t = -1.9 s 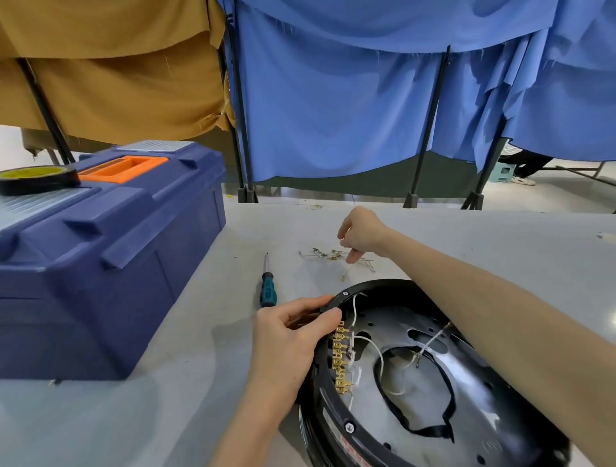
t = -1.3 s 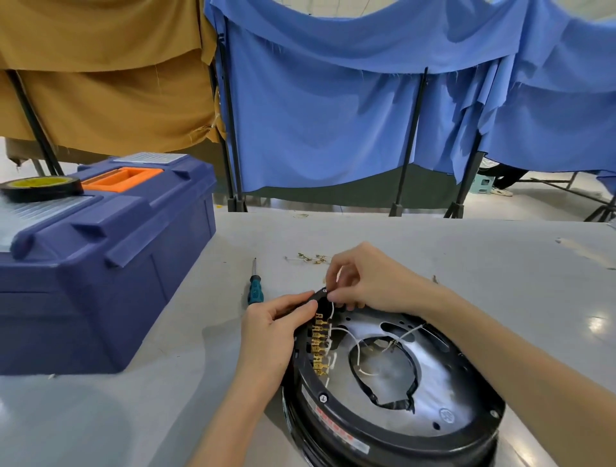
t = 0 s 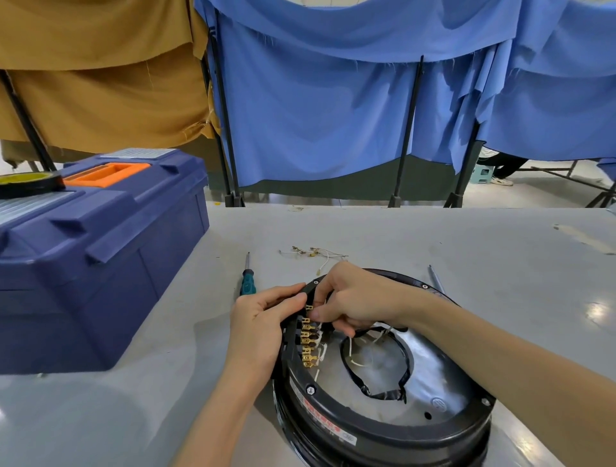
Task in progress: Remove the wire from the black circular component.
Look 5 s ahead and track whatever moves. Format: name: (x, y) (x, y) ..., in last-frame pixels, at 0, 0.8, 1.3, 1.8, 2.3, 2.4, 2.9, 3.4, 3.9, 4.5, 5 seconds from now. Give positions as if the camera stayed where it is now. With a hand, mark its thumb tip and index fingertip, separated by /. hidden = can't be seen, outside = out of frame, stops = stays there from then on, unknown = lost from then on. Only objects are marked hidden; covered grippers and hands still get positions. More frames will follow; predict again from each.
right hand: (314, 314)/(323, 326) (317, 313)/(332, 324) (317, 314)/(333, 326) (319, 314)/(331, 327) (317, 316)/(328, 326) (316, 304)/(323, 310) (308, 327)/(317, 336) (308, 322)/(321, 333) (310, 323)/(323, 332) stops

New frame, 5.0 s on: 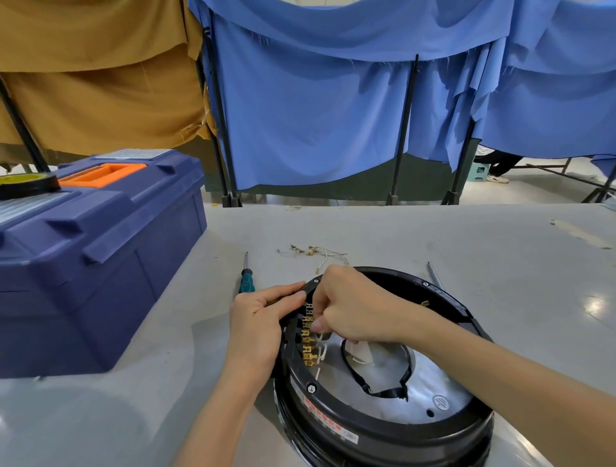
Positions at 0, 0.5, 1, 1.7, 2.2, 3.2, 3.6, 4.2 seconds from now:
short white wire with brass terminals: (320, 343) (320, 344) (320, 341) (315, 353) stops
right hand: (315, 322)/(328, 328) (324, 328)/(338, 337) (314, 330)/(328, 335) (309, 342)/(315, 341) (316, 332)/(321, 338) (315, 326)/(323, 327) (315, 331)/(324, 335) (316, 332)/(330, 335)

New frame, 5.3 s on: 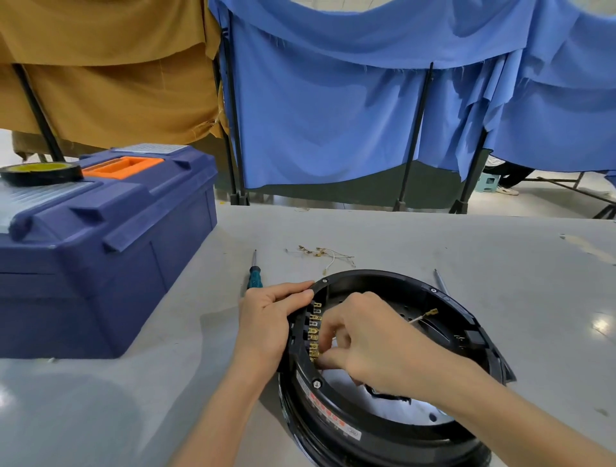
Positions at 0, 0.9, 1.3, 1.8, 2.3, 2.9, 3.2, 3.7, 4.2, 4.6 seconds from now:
short white wire with brass terminals: hidden (323, 354) (325, 337) (323, 349) (323, 350) (323, 352) (326, 352) (333, 319) (345, 263) (355, 250)
left hand: (310, 294)/(317, 282) (309, 291)/(315, 281) (309, 292)/(315, 281) (308, 294)/(314, 280) (308, 293)/(312, 281) (306, 293)/(311, 281) (307, 292)/(312, 281) (309, 292)/(315, 281) (354, 273)/(352, 263) (343, 246)/(344, 247)
right hand: (313, 358)/(320, 357) (322, 355)/(339, 356) (316, 340)/(333, 350) (316, 337)/(326, 340) (324, 328)/(323, 337) (324, 328)/(329, 339) (327, 331)/(334, 339) (327, 309)/(344, 318) (343, 261)/(346, 277) (371, 226)/(371, 249)

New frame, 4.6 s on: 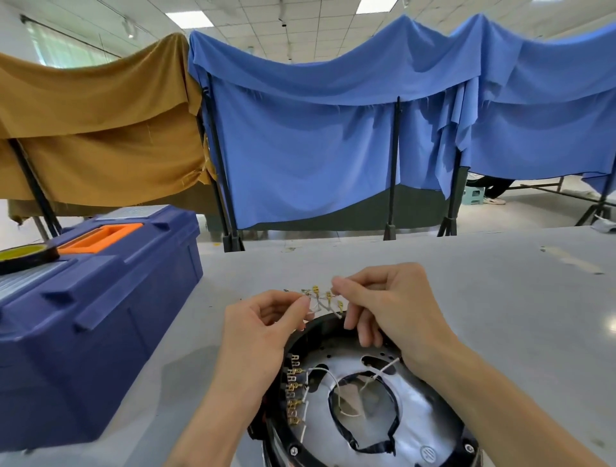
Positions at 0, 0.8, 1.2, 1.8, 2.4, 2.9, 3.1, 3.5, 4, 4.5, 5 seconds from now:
black circular housing: (371, 412) (364, 398) (365, 401) (372, 411) stops
short white wire with brass terminals: (324, 299) (285, 285) (302, 289) stops
long white wire with brass terminals: (339, 391) (339, 391) (339, 391) (339, 391) (338, 396) (336, 399) (336, 397) (338, 395) (337, 393) (344, 388) (334, 406)
left hand: (310, 299)/(311, 300) (277, 292)/(274, 291) (270, 297)/(270, 298) (303, 333)/(309, 322) stops
right hand: (333, 277)/(335, 300) (356, 307)/(345, 314) (356, 308)/(345, 314) (328, 329)/(321, 327) (312, 369)/(316, 374) (313, 367)/(321, 364) (317, 365)/(320, 364) (315, 363)/(317, 363) (316, 360)/(314, 359) (326, 366)/(317, 372) (301, 389)/(302, 383)

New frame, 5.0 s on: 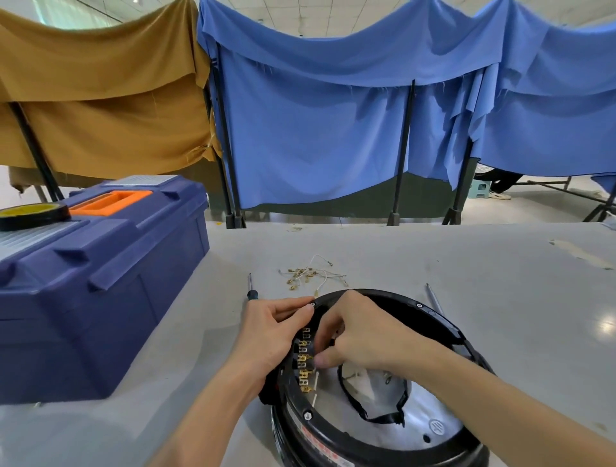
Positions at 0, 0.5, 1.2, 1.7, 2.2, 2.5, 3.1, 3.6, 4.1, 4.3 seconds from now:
long white wire with brass terminals: (345, 377) (317, 377) (318, 378) (317, 379) (319, 373) (316, 388) (316, 389) (317, 389) (320, 388) (318, 398)
right hand: (312, 360)/(313, 355) (326, 349)/(330, 356) (322, 349)/(327, 346) (326, 356)/(328, 355) (310, 360)/(321, 354) (308, 374)/(309, 364) (318, 362)/(313, 367) (315, 356)/(312, 350) (309, 377)/(319, 369) (309, 389)/(312, 373)

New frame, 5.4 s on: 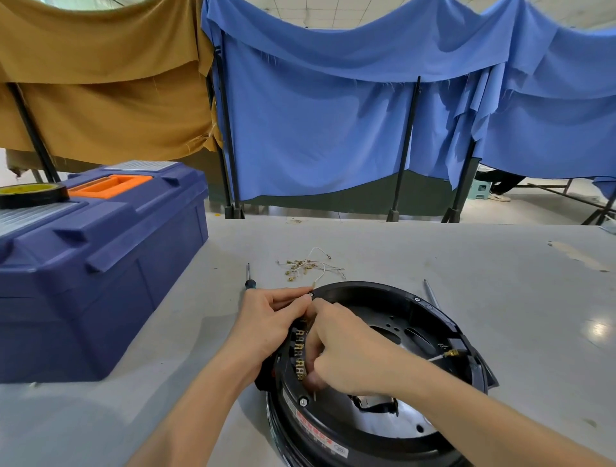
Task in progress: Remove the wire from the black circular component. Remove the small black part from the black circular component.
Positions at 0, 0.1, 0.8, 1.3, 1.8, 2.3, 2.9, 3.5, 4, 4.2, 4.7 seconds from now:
black circular housing: (376, 381) (378, 381) (372, 371) (372, 371) (367, 365) (365, 364) (365, 367) (321, 367) (317, 370) (308, 372) (297, 375)
long white wire with brass terminals: (315, 394) (315, 394) (352, 316) (346, 297) (312, 251) (328, 263) stops
left hand: (310, 297)/(315, 287) (310, 297)/(315, 288) (314, 275)/(323, 283) (316, 261)/(325, 272) (272, 254)/(280, 257) (285, 261)/(286, 268) (325, 242)/(321, 260) (291, 300)/(312, 284) (415, 327)/(387, 355) (402, 324)/(392, 357) (415, 343)/(392, 371)
right hand: (316, 359)/(314, 367) (316, 360)/(312, 364) (333, 280)/(332, 283) (344, 272)/(337, 262) (372, 279)/(357, 282) (371, 278)/(357, 280) (380, 294)/(376, 294) (362, 287)/(351, 286) (363, 291)/(343, 280) (359, 295)/(337, 287) (345, 301)/(329, 287)

